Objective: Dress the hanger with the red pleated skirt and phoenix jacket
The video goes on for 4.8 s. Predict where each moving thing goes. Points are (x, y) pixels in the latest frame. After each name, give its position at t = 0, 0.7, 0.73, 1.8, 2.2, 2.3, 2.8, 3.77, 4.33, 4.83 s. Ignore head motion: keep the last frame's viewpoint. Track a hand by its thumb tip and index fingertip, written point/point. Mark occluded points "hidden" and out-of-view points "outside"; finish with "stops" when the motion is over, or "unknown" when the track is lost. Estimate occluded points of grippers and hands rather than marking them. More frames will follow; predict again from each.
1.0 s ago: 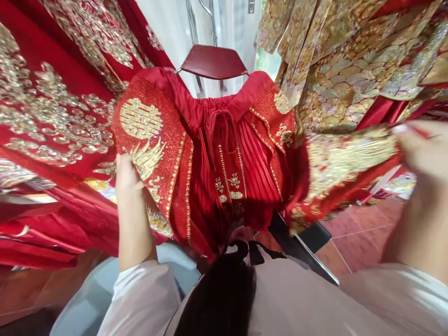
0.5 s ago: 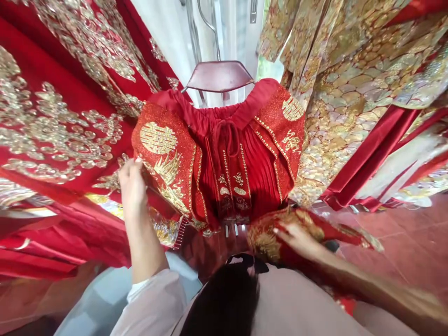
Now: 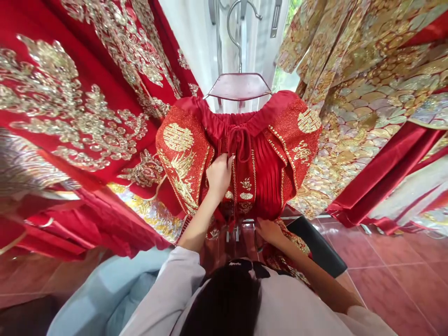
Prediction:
red pleated skirt with gold embroidery: (238, 161) (241, 169) (242, 169) (245, 170) (245, 168) (246, 165) (246, 170) (239, 178) (240, 185) (244, 202)
left hand: (233, 159)/(227, 159) (239, 190)/(237, 187) (239, 181)/(239, 174) (231, 157)/(237, 160) (226, 162)/(240, 164) (226, 163)/(240, 164) (216, 166)/(229, 167) (162, 111)/(163, 108) (154, 142)/(161, 134) (178, 176)/(180, 174)

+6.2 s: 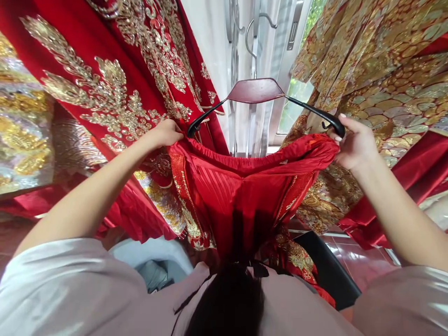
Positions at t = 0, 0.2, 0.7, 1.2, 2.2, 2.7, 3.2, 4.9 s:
red pleated skirt with gold embroidery: (244, 194) (241, 196) (242, 193) (253, 192) (271, 181) (276, 160) (241, 163) (249, 170)
maroon hanger with metal hook: (255, 91) (253, 91) (252, 92) (253, 93) (263, 92) (263, 91) (241, 91) (249, 93)
left hand: (181, 139)/(181, 141) (179, 136)/(177, 136) (183, 115)/(179, 113) unknown
right hand: (336, 120)/(340, 129) (332, 123)/(336, 133) (331, 122)/(332, 137) (334, 118)/(334, 131) (346, 135)/(341, 117) (375, 72)/(356, 64) (252, 150)/(255, 142) (315, 103)/(306, 112)

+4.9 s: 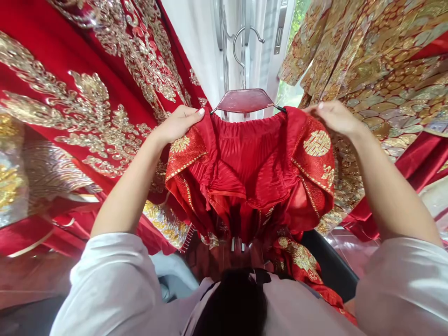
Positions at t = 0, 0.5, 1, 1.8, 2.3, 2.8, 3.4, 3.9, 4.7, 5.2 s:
left hand: (206, 109)/(198, 129) (202, 92)/(196, 117) (211, 116)/(204, 127) (243, 222)/(241, 223) (217, 186)/(212, 197) (240, 177)/(233, 176) (243, 203)/(241, 197) (237, 197)/(231, 195) (241, 203)/(240, 202) (240, 221)/(243, 224)
right hand: (310, 107)/(301, 115) (287, 108)/(283, 109) unknown

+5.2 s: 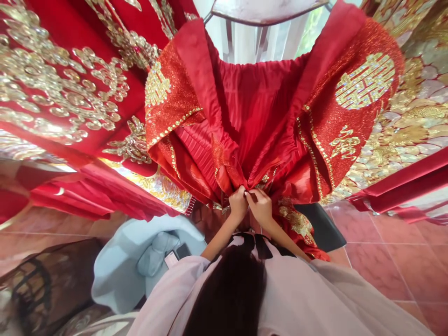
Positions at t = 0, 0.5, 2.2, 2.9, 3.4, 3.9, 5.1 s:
left hand: (242, 192)/(245, 194) (242, 190)/(244, 193) (251, 179)/(251, 180) (241, 168)/(247, 166) (242, 172)/(247, 176) (236, 173)/(240, 172) (200, 172)/(194, 164)
right hand: (248, 194)/(247, 195) (246, 189)/(250, 194) (244, 154)/(249, 163) (246, 186)/(245, 191) (245, 162)/(248, 175) (248, 174)/(247, 177) (249, 179)/(250, 188)

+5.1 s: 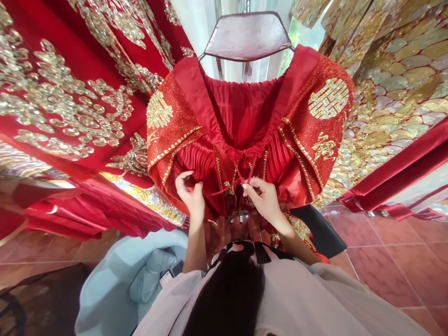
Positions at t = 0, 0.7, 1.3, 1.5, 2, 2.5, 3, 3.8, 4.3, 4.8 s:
red pleated skirt with gold embroidery: (246, 149) (248, 155) (247, 153) (248, 154) (250, 158) (248, 158) (247, 155) (246, 155) (250, 155) (249, 158)
left hand: (198, 182)/(191, 175) (170, 138)/(154, 146) (247, 143)/(237, 144) (236, 141)/(237, 146) (214, 89)/(192, 94) (195, 111)/(198, 112) (247, 106)/(247, 109) (226, 108)/(217, 116) (232, 86)/(219, 107) (226, 113)/(216, 113)
right hand: (244, 186)/(245, 194) (306, 141)/(304, 128) (257, 132)/(255, 126) (265, 127)/(256, 128) (287, 91)/(291, 94) (272, 133)/(276, 129) (254, 93)/(243, 93) (267, 103)/(268, 101) (269, 89)/(273, 98) (269, 85)/(273, 100)

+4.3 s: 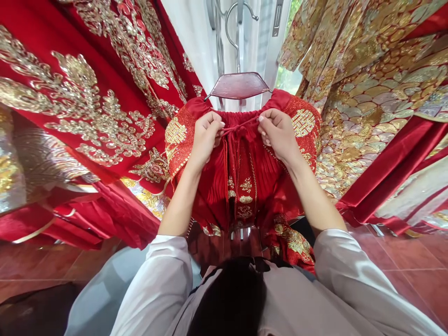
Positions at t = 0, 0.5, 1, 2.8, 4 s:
red pleated skirt with gold embroidery: (244, 164) (243, 167) (245, 154) stops
left hand: (227, 114)/(218, 128) (224, 132)/(216, 133) (207, 104)/(199, 99) (226, 187)/(226, 184) (256, 229)/(250, 229)
right hand: (255, 116)/(258, 122) (254, 113)/(258, 123) (297, 103)/(300, 93) (284, 194)/(281, 192) unknown

